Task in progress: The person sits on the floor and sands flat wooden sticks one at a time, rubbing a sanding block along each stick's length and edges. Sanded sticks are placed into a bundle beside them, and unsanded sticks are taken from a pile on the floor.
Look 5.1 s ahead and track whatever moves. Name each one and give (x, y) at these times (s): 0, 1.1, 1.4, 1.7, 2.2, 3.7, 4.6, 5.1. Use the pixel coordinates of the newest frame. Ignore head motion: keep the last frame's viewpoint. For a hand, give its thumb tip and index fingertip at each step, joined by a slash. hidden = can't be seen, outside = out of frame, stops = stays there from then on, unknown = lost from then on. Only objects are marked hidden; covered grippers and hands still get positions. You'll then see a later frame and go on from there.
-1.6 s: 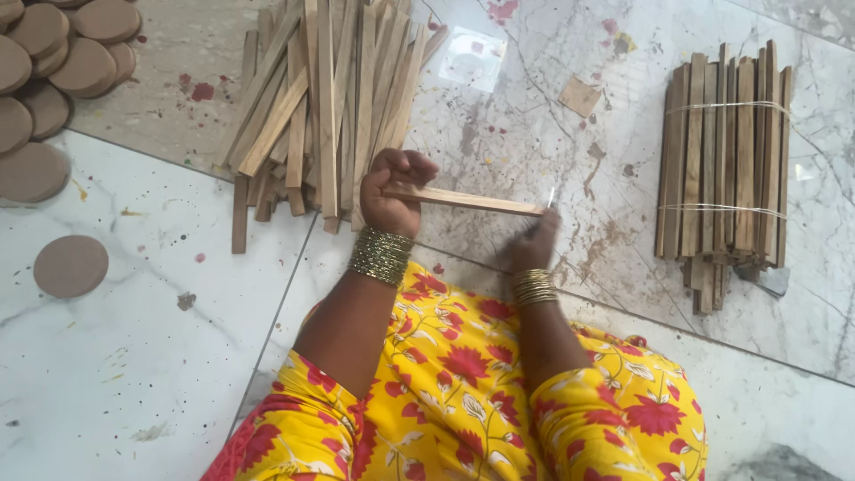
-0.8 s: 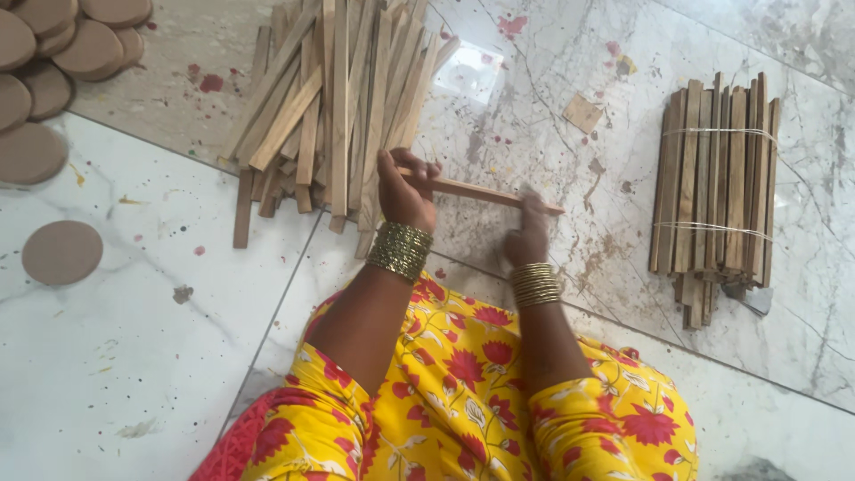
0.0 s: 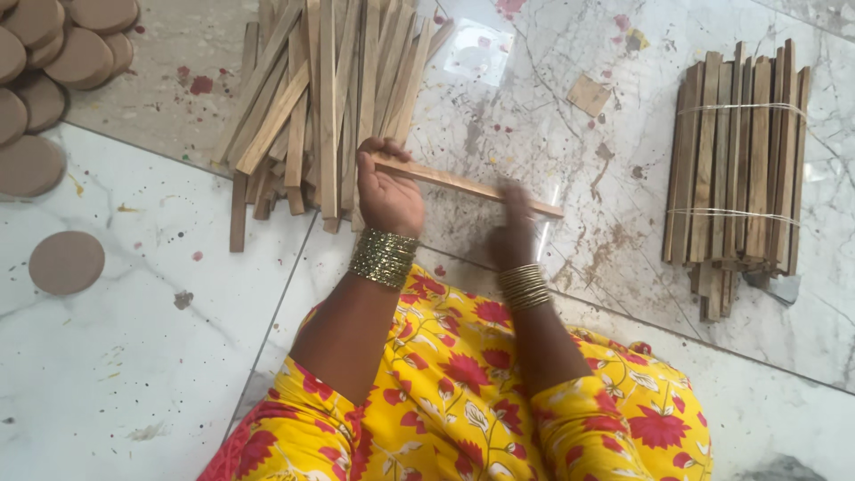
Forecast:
flat wooden stick: (466, 186) (359, 61) (315, 61) (314, 61) (334, 90) stops
flat wooden stick: hidden hidden hidden hidden hidden (629, 185) (686, 347) (502, 187)
dark sanding block: (513, 194) (434, 138) (409, 174) (484, 200) (627, 271) (612, 293) (812, 304) (597, 222)
left hand: (360, 155)/(379, 145) (292, 156)/(299, 141) (345, 150)/(314, 140) (336, 148)/(299, 135) (467, 199)/(470, 176) (628, 264)/(619, 259) (700, 429)/(704, 442) (468, 244)/(460, 223)
right hand: (508, 223)/(500, 183) (437, 172)/(449, 120) (410, 204)/(423, 158) (489, 224)/(499, 186) (650, 262)/(642, 260) (623, 286)/(619, 273) (818, 333)/(842, 311) (602, 245)/(605, 222)

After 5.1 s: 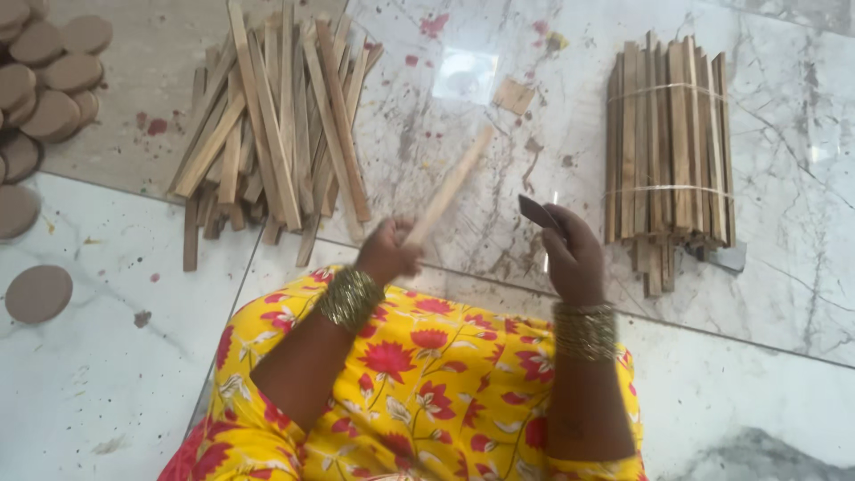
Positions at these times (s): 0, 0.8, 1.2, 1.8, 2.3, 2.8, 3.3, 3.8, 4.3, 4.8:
flat wooden stick: (448, 190) (450, 234) (468, 233) (436, 204) (419, 206) (423, 204) (425, 197) (427, 196) (420, 199) (428, 206)
dark sanding block: (537, 212) (482, 209) (413, 236) (500, 204) (474, 207) (366, 201) (452, 197) (523, 217) (464, 198) (369, 201)
left hand: (420, 247)/(414, 229) (379, 250)/(392, 241) (380, 241)/(388, 244) (343, 172)/(352, 183) (296, 173)/(317, 202) (313, 172)/(338, 193) (319, 159)/(363, 138) (330, 157)/(371, 144) (291, 181)/(345, 169) (283, 178)/(325, 189)
right hand: (545, 233)/(545, 211) (483, 237)/(483, 201) (440, 278)/(418, 241) (496, 230)/(491, 191) (476, 234)/(468, 202) (399, 254)/(370, 211) (463, 229)/(444, 190) (516, 223)/(522, 200) (474, 230)/(453, 190) (400, 246)/(372, 213)

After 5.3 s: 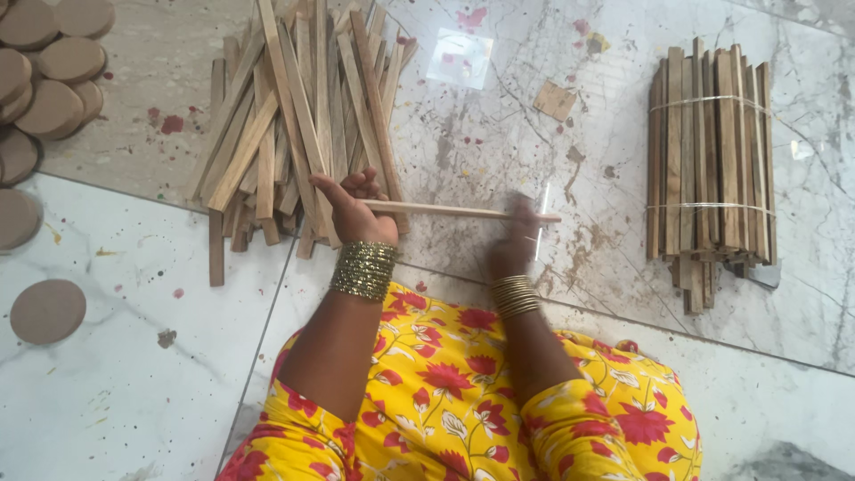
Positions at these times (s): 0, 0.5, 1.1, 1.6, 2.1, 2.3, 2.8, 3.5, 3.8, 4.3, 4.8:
dark sanding block: (520, 204) (554, 221) (551, 214) (507, 194) (417, 203) (539, 206) (422, 200) (455, 208) (558, 216) (546, 210) (438, 201)
left hand: (310, 180)/(356, 182) (306, 185)/(353, 201) (345, 179)/(351, 171) (342, 177)/(355, 180) (335, 176)/(351, 178) (339, 172)/(353, 175) (332, 179)/(353, 188) (332, 177)/(365, 183) (344, 188)/(383, 187) (336, 177)/(369, 189) (331, 176)/(367, 187)
right hand: (508, 239)/(516, 198) (543, 227)/(555, 202) (538, 237)/(551, 199) (512, 235)/(498, 190) (436, 249)/(413, 209) (536, 222)/(534, 194) (446, 252)/(422, 210) (454, 241)/(449, 206) (544, 222)/(556, 197) (523, 234)/(543, 196) (455, 251)/(436, 205)

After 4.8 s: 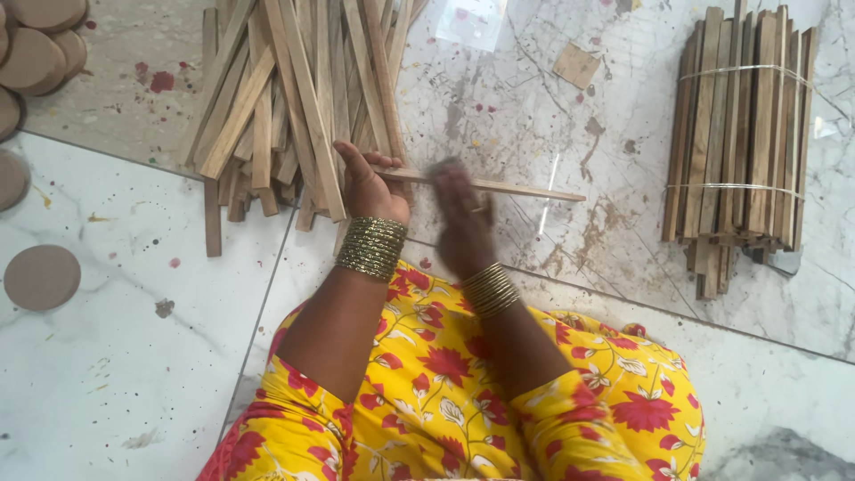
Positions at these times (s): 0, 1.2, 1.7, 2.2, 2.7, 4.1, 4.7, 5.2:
flat wooden stick: (477, 184) (472, 185) (466, 190) (464, 184) (465, 181) (545, 217) (463, 196) (450, 184)
dark sanding block: (445, 172) (438, 174) (560, 185) (564, 195) (458, 174) (637, 203) (569, 190) (534, 181)
left hand: (333, 143)/(371, 156) (359, 144)/(377, 151) (352, 143)/(378, 162) (340, 143)/(365, 160) (354, 147)/(367, 167) (468, 236)/(457, 231) (386, 185)/(393, 177) (338, 148)/(344, 142)
right hand: (461, 225)/(442, 176) (465, 234)/(440, 184) (554, 199)/(558, 166) (541, 215)/(563, 180) (452, 214)/(450, 168) (661, 193)/(641, 191) (555, 196)/(564, 173) (522, 207)/(529, 168)

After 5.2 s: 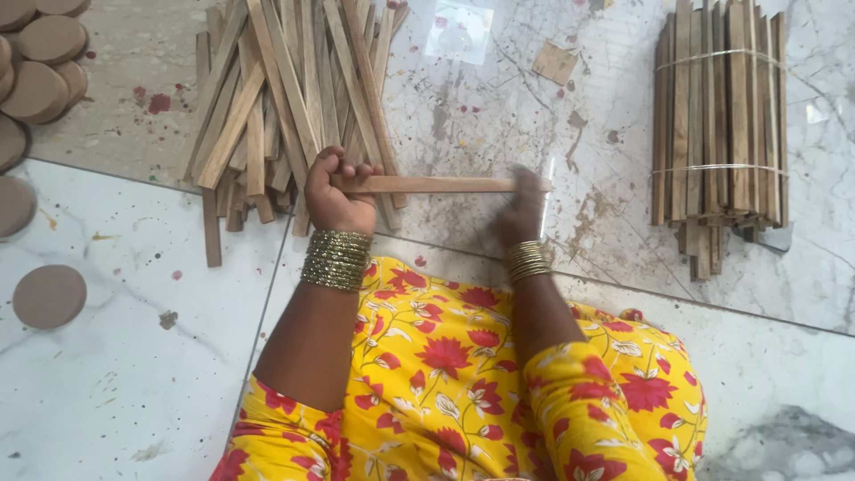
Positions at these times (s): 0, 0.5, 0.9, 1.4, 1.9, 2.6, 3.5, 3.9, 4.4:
flat wooden stick: (441, 184) (432, 188) (422, 187) (412, 181) (419, 179) (416, 185) (401, 180) (382, 185) (393, 183)
dark sanding block: (525, 179) (427, 184) (478, 170) (514, 178) (418, 179) (402, 185) (516, 179) (456, 182) (506, 179)
left hand: (330, 157)/(336, 150) (301, 164)/(321, 183) (281, 161)/(303, 183) (259, 155)/(281, 172) (268, 135)/(294, 167) (249, 147)/(286, 182) (262, 157)/(299, 167) (229, 165)/(270, 167) (231, 168)/(285, 161)
right hand: (515, 205)/(519, 166) (446, 230)/(423, 192) (497, 207)/(488, 164) (497, 211)/(503, 168) (435, 233)/(420, 185) (422, 237)/(401, 192) (509, 208)/(508, 172) (441, 222)/(425, 180) (504, 202)/(504, 165)

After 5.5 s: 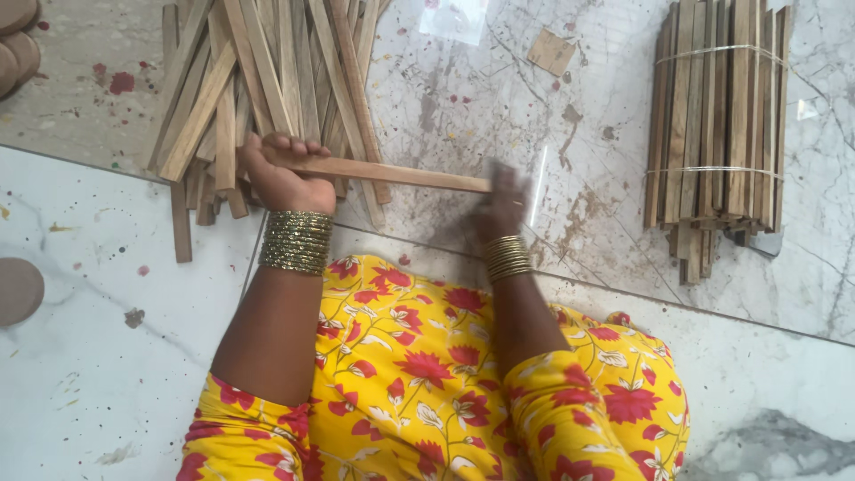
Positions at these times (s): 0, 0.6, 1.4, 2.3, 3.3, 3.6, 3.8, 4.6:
flat wooden stick: (391, 174) (393, 180) (387, 176) (407, 174) (425, 175) (436, 178) (440, 186) (443, 186)
dark sanding block: (502, 175) (513, 179) (404, 170) (526, 177) (402, 170) (522, 172) (523, 174) (535, 180)
left hand: (247, 134)/(278, 148) (241, 141)/(280, 156) (234, 143)/(271, 165) (264, 138)/(293, 163) (314, 143)/(330, 170) (325, 140)/(339, 166) (338, 147)/(354, 175) (342, 150)/(366, 176)
right hand: (494, 191)/(489, 157) (501, 192)/(503, 157) (423, 226)/(413, 173) (515, 195)/(520, 164) (423, 229)/(415, 178) (507, 195)/(519, 154) (503, 201)/(516, 161) (522, 193)/(527, 163)

